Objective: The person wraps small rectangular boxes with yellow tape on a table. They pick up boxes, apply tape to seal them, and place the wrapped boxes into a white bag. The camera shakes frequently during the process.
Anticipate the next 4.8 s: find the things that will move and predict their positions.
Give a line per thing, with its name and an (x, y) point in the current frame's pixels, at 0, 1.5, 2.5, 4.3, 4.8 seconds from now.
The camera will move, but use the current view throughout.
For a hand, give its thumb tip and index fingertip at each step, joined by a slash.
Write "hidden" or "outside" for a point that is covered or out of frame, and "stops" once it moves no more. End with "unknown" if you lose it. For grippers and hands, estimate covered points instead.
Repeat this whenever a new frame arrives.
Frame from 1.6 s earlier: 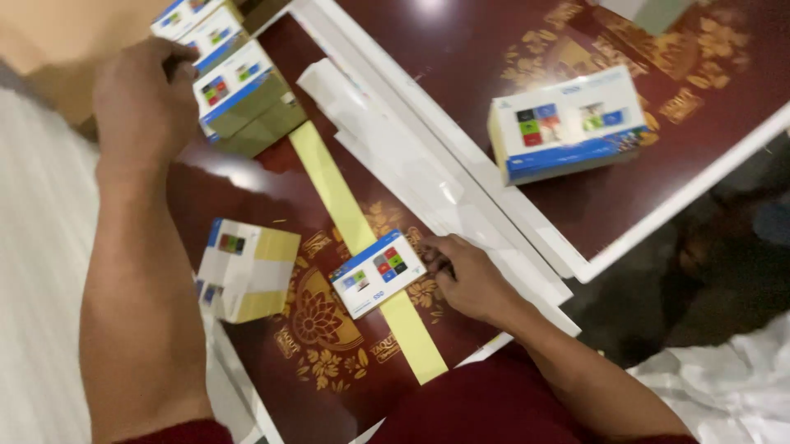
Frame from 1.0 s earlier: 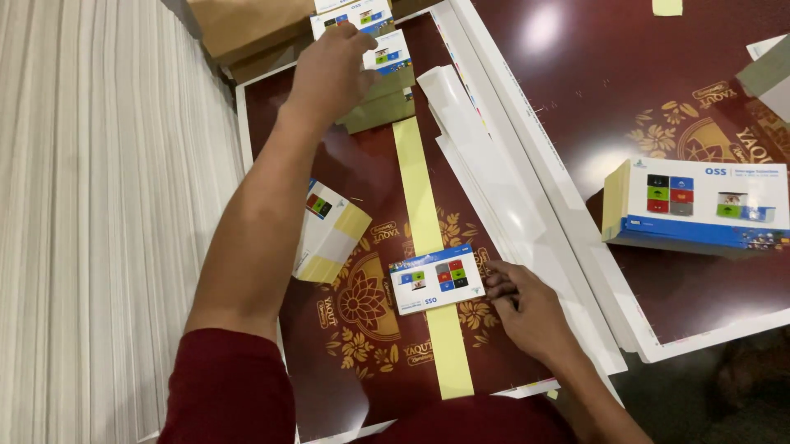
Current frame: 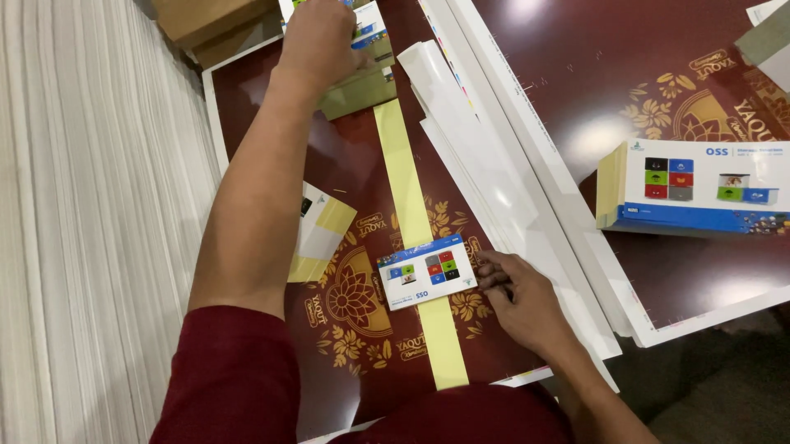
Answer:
stack of white OSS label cards: (358, 26) outside (493, 176) (501, 244) (506, 227)
left hand: (369, 61)/(347, 39) (340, 26)/(326, 21) (485, 183)/(489, 167) unknown
right hand: (491, 291)/(482, 257) (494, 293)/(482, 258) (570, 181)/(503, 179) (529, 257)/(512, 244) (548, 249)/(530, 228)

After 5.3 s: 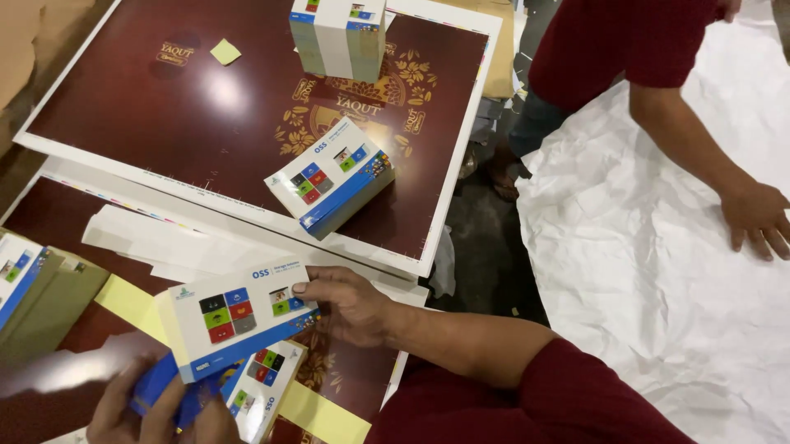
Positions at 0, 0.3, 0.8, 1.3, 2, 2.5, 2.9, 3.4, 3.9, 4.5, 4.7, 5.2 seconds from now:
stack of white OSS label cards: (239, 317) (273, 309) (283, 289) (270, 305) (291, 326) (308, 326) (313, 322) (314, 322) (322, 317) (279, 319) (266, 334) (264, 354)
stack of cards with blue top: (168, 392) (165, 377) (168, 371) (172, 367) hidden hidden hidden hidden hidden hidden hidden hidden
left hand: (196, 389)/(167, 375) (217, 349)/(116, 344) (188, 368)/(208, 340) (211, 362)/(237, 342) (260, 365)/(271, 339) (256, 365)/(274, 338) (259, 362)/(275, 336) (256, 363)/(275, 340) (258, 363)/(276, 338) (244, 359)/(245, 336) (224, 357)/(242, 336) (205, 377)/(228, 354)
right hand: (299, 285)/(277, 284) (316, 289)/(299, 284) (315, 280)/(293, 274) (311, 283)/(292, 276) (305, 272)/(283, 281) (333, 273)/(300, 281) (334, 272)/(307, 279) (328, 271)/(307, 279) (333, 271)/(315, 283) (282, 301)/(283, 281) (286, 306)/(277, 288) (291, 328)/(278, 321)

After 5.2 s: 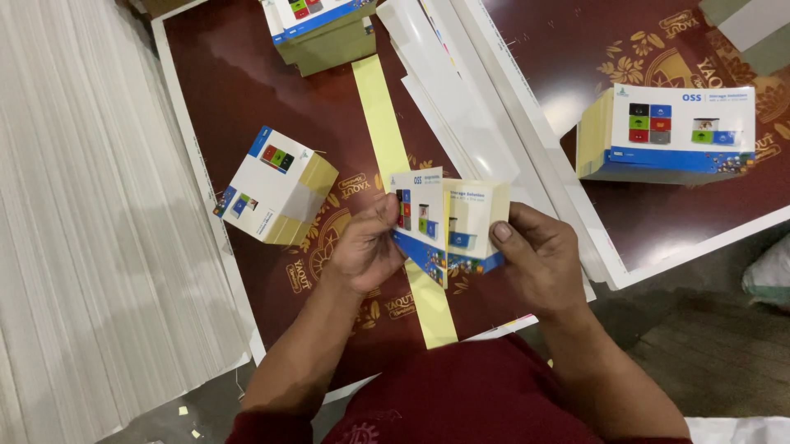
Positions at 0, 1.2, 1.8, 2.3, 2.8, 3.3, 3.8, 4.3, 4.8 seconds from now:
stack of white OSS label cards: (448, 224) (510, 256) (478, 242) (508, 226) (483, 224) (478, 226) (487, 223) (483, 211) (490, 221)
left hand: (391, 197)/(418, 196) (468, 271)/(463, 245) (456, 259)/(467, 230) (470, 242)/(481, 208) (449, 228)/(445, 199) (433, 226)/(431, 201) (436, 228)/(438, 198) (425, 209)/(424, 184) (433, 221)/(438, 196)
right hand: (497, 228)/(481, 210) (528, 260)/(540, 241) (515, 252)/(515, 223) (535, 250)/(536, 216) (529, 248)/(558, 211) (527, 252)/(550, 216) (533, 249)/(564, 214) (533, 246)/(567, 208) (537, 247)/(592, 203)

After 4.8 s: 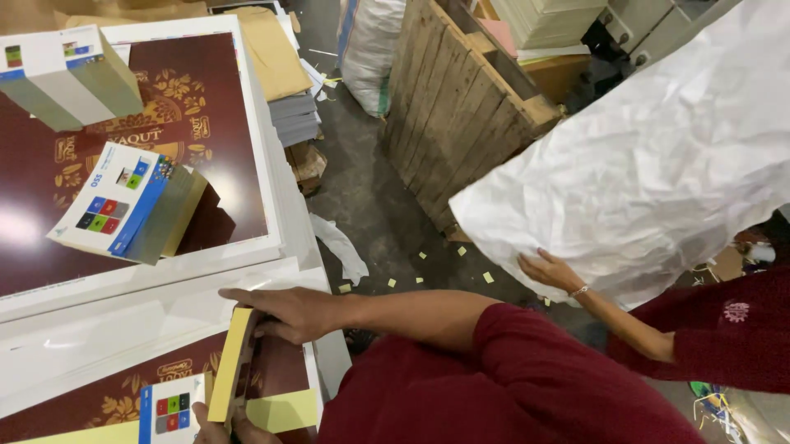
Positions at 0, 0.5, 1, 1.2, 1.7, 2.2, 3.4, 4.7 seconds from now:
stack of white OSS label cards: (232, 364) (235, 359) (249, 356) (262, 345) (279, 356) (322, 195) (337, 195) (329, 195)
left hand: (233, 409)/(199, 406) (239, 403)/(198, 402) (249, 406)/(213, 396) (251, 411)/(210, 404) (250, 433)/(202, 429) (244, 430)/(212, 415) (256, 418)/(232, 399) (260, 419)/(239, 401)
right hand: (258, 334)/(221, 288) (262, 330)/(221, 297) (277, 326)/(240, 303) (286, 324)/(258, 304) (314, 320)/(294, 300) (326, 228)/(285, 213) (348, 224)/(304, 208) (338, 232)/(301, 211)

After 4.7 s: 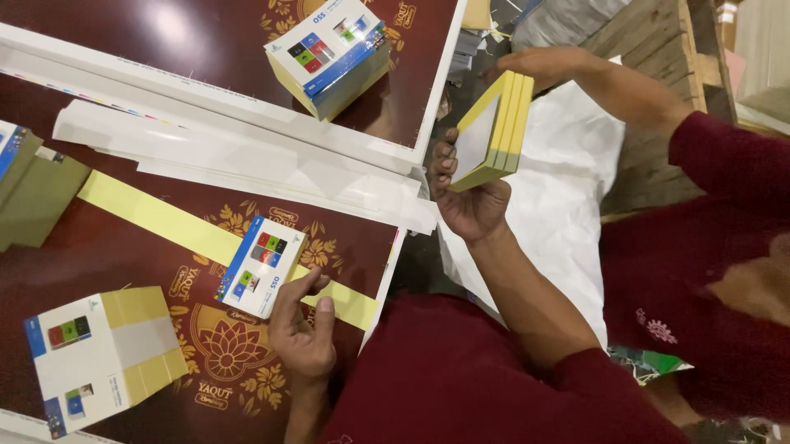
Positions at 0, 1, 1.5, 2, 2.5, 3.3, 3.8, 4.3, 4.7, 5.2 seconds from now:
stack of white OSS label cards: (492, 132) (459, 137) (411, 143) (364, 164) (321, 193) (331, 207) (332, 205) (273, 169) (283, 178) (275, 174)
left hand: (326, 297)/(316, 272) (326, 300)/(314, 274) (312, 293)/(300, 285) (301, 281)/(290, 277) (163, 212)/(84, 196) (111, 202)/(22, 181) (136, 202)/(78, 188) (149, 248)/(79, 234) (262, 266)/(178, 254) (294, 284)/(188, 264)
right hand: (481, 171)/(453, 135) (454, 173)/(422, 145) (424, 175)/(398, 161) (395, 177)/(372, 168) (356, 192)/(332, 180) (362, 206)/(343, 193) (360, 204)/(343, 190) (311, 167)/(294, 154) (314, 174)/(301, 162) (306, 171)/(292, 155)

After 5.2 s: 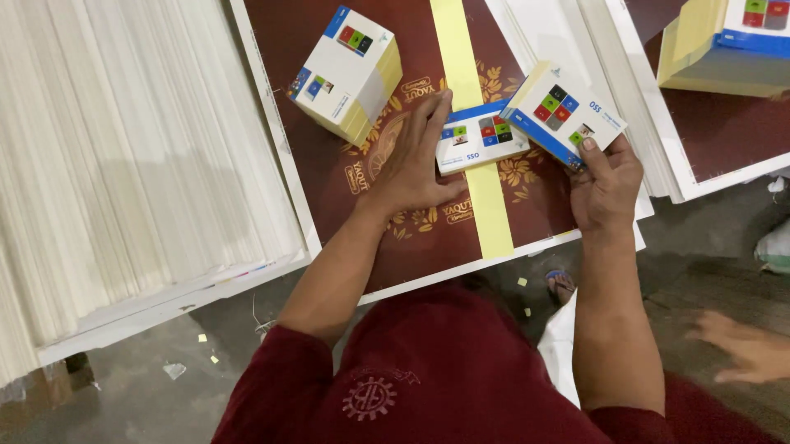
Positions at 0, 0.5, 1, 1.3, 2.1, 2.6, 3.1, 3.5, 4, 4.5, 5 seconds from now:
stack of white OSS label cards: (564, 115) (544, 122) (501, 125) (499, 124) (500, 125) (503, 124) (499, 130) (499, 134) (502, 143) (509, 145) (511, 147)
left hand: (462, 190)/(447, 93) (456, 187)/(437, 91) (459, 190)/(432, 94) (461, 194)/(434, 92) (462, 191)/(432, 90) (462, 193)/(433, 92) (460, 193)/(431, 93) (461, 198)/(432, 96) (465, 200)/(446, 103) stops
right hand: (586, 141)/(593, 118) (573, 135)/(571, 119) (533, 124)/(533, 103) (533, 123)/(533, 101) (532, 125)/(533, 101) (536, 126)/(536, 105) (532, 128)/(533, 104) (530, 131)/(531, 110) (536, 148)/(538, 124) (545, 152)/(546, 129) (547, 155)/(548, 131)

